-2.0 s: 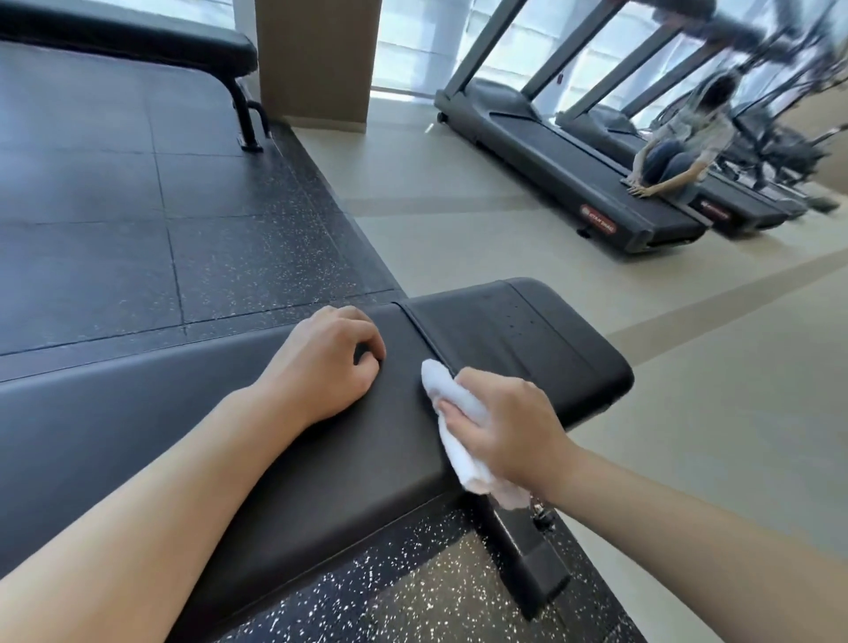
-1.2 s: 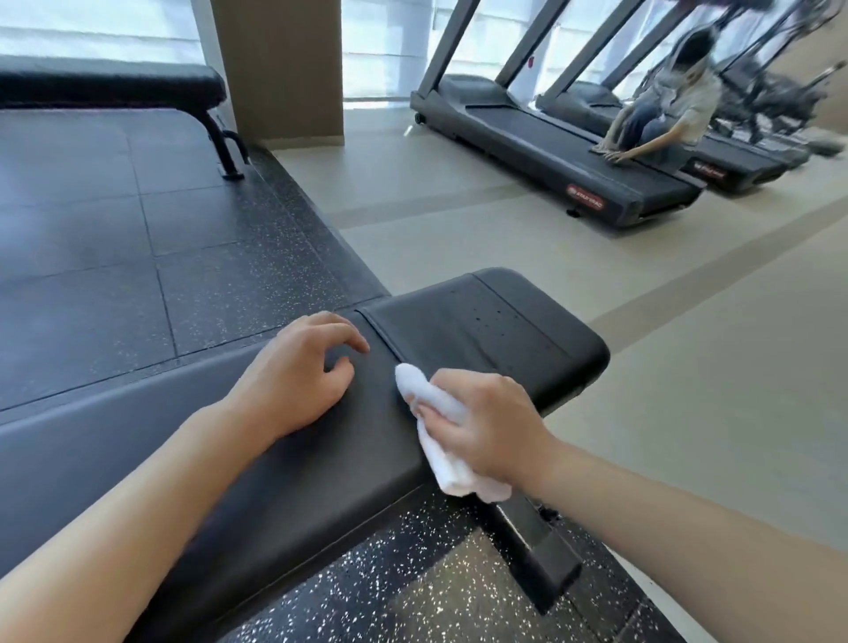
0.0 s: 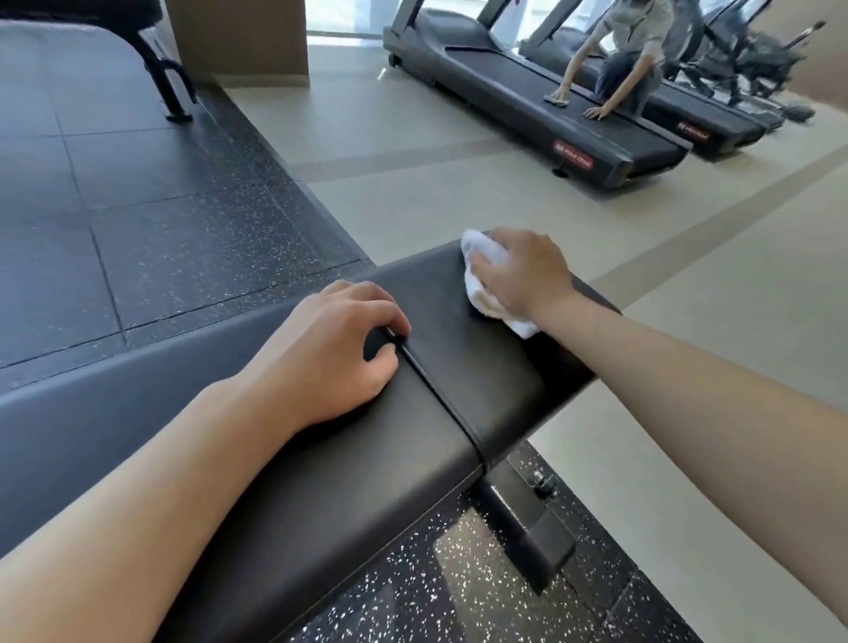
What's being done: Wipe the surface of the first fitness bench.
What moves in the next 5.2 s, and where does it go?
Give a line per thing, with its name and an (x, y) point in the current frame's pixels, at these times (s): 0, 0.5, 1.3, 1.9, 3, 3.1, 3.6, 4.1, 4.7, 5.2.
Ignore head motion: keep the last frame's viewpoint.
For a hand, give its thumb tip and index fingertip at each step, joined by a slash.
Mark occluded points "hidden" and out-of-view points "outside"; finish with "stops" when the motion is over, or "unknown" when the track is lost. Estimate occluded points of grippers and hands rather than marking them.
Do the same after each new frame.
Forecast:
white cleaning cloth: (488, 282) (507, 388) (503, 425) (585, 354) (455, 315) (419, 343) (396, 273) (488, 325) (306, 458) (244, 390)
left hand: (385, 348)/(408, 340) (379, 372)/(407, 353) (396, 370)/(417, 351) (389, 375)/(415, 353) (384, 379)/(382, 337) (390, 392)/(378, 342) (403, 395)/(381, 338) (267, 429)/(294, 362) (191, 379)/(215, 369) (160, 369)/(183, 365)
right hand: (476, 251)/(493, 270) (489, 357)/(526, 374) (489, 389)/(514, 403) (575, 318)/(598, 339) (434, 279)/(455, 294) (393, 310)/(421, 320) (377, 242)/(398, 259) (468, 296)/(491, 311) (258, 431)/(308, 419) (213, 349)/(250, 347)

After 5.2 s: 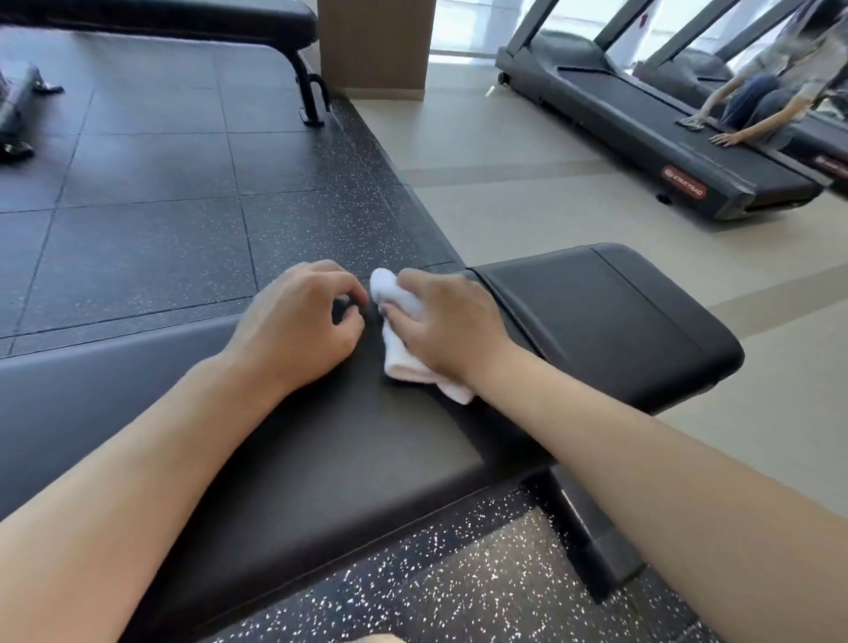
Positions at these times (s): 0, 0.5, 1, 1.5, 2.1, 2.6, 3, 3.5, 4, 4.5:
white cleaning cloth: (405, 338) (634, 436) (718, 371) (608, 251) (652, 284) (667, 318) (618, 280) (661, 372) (581, 267) (603, 290)
left hand: (351, 312)/(365, 312) (421, 352)/(427, 339) (593, 344)/(596, 328) (585, 342)/(594, 326) (595, 338)/(593, 324) (592, 344)/(595, 324) (592, 334)/(592, 322) (578, 338)/(589, 321) (572, 336)/(583, 321) (563, 344)/(574, 334)
right hand: (387, 303)/(416, 305) (605, 394)/(632, 402) (708, 340)/(725, 351) (605, 230)/(616, 244) (640, 261)/(653, 272) (658, 301)/(675, 313) (613, 258)/(624, 267) (648, 349)/(682, 357) (586, 245)/(586, 258) (600, 267)/(607, 279)

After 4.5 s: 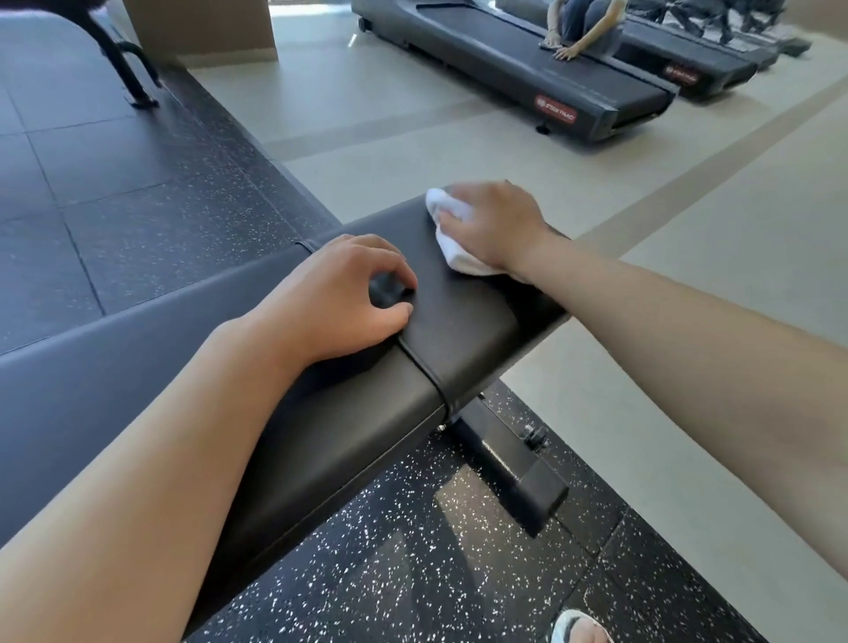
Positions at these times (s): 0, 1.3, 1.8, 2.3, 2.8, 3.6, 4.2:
white cleaning cloth: (454, 235) (120, 307) outside outside (283, 298) hidden hidden
left hand: (405, 308)/(416, 293) outside outside outside (76, 437)/(80, 410) unknown
right hand: (443, 211)/(457, 222) (87, 277)/(122, 290) outside outside (256, 278)/(297, 275) unknown

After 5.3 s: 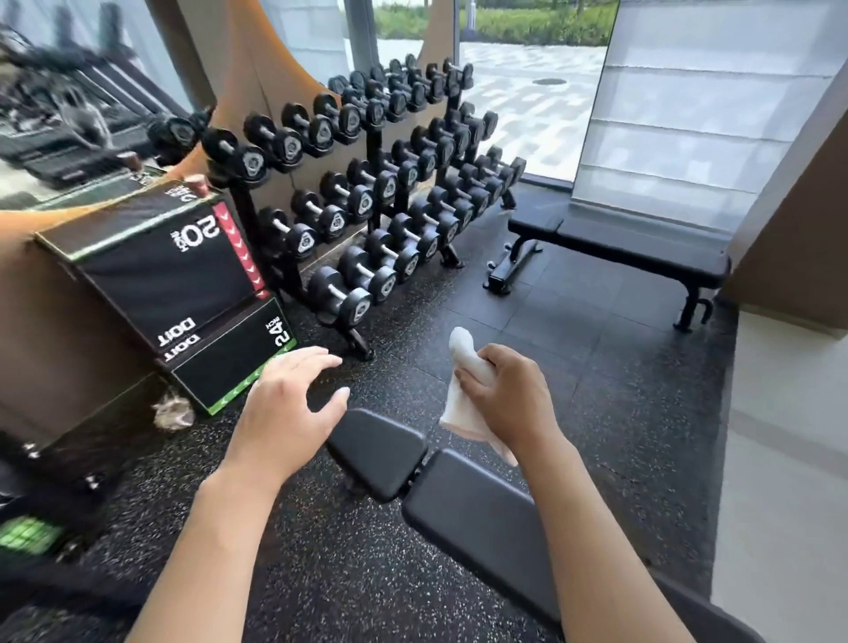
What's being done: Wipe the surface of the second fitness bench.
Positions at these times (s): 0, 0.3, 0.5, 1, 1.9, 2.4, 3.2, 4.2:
white cleaning cloth: (468, 392) (352, 375) (269, 367) (158, 362) (241, 247) (248, 216) (250, 178) (349, 140)
left hand: (343, 393)/(339, 363) (212, 386)/(204, 347) (115, 385)/(103, 346) outside (134, 245)/(126, 226) (161, 204)/(160, 190) (180, 175)/(182, 163) (300, 130)/(305, 120)
right hand: (464, 368)/(479, 378) (344, 352)/(360, 357) (261, 345)/(279, 351) (147, 340)/(169, 345) (232, 229)/(246, 237) (244, 202)/(254, 209) (251, 168)/(253, 170) (351, 132)/(353, 134)

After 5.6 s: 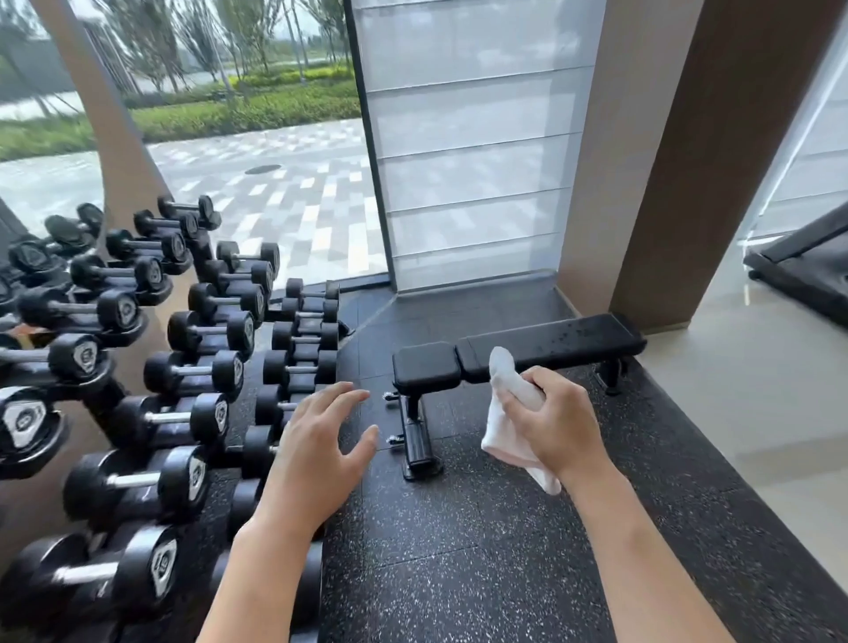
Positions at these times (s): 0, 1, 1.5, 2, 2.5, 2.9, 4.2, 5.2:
white cleaning cloth: (510, 418) (438, 266) (443, 225) (425, 236) (414, 287) (411, 328) (398, 358) (410, 375)
left hand: (373, 429)/(367, 391) (362, 273)/(358, 258) (382, 234)/(378, 222) (382, 240)/(379, 233) (382, 299)/(381, 295) (392, 341)/(391, 336) (395, 366)/(390, 361) (395, 363)/(396, 353)
right hand: (499, 387)/(516, 401) (431, 252)/(441, 258) (435, 213)/(443, 220) (419, 229)/(426, 231) (409, 282)/(414, 282) (406, 324)/(412, 324) (395, 353)/(402, 355) (406, 373)/(410, 373)

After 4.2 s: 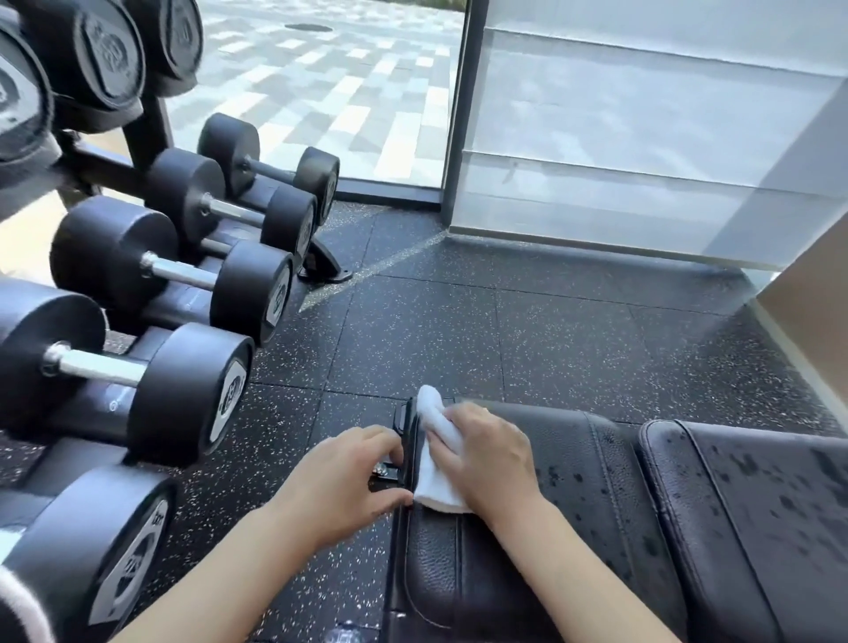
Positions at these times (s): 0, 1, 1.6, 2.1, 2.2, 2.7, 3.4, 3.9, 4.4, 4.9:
white cleaning cloth: (436, 453) (476, 586) (482, 509) (506, 408) (507, 422) (512, 433) (459, 404) (442, 433) (463, 575) (569, 558)
left hand: (416, 494)/(402, 460) (419, 482)/(435, 433) (441, 484)/(454, 458) (465, 493)/(471, 467) (464, 488)/(472, 463) (435, 471)/(443, 450) (406, 462)/(407, 456) (401, 446)/(403, 444) (416, 436)/(421, 433) (510, 484)/(526, 470)
right hand: (430, 430)/(453, 439) (459, 569)/(473, 561) (472, 486)/(491, 487) (502, 384)/(522, 398) (502, 402)/(522, 415) (502, 408)/(520, 417) (454, 378)/(472, 391) (435, 416)/(458, 424) (452, 566)/(476, 559) (557, 537)/(567, 528)

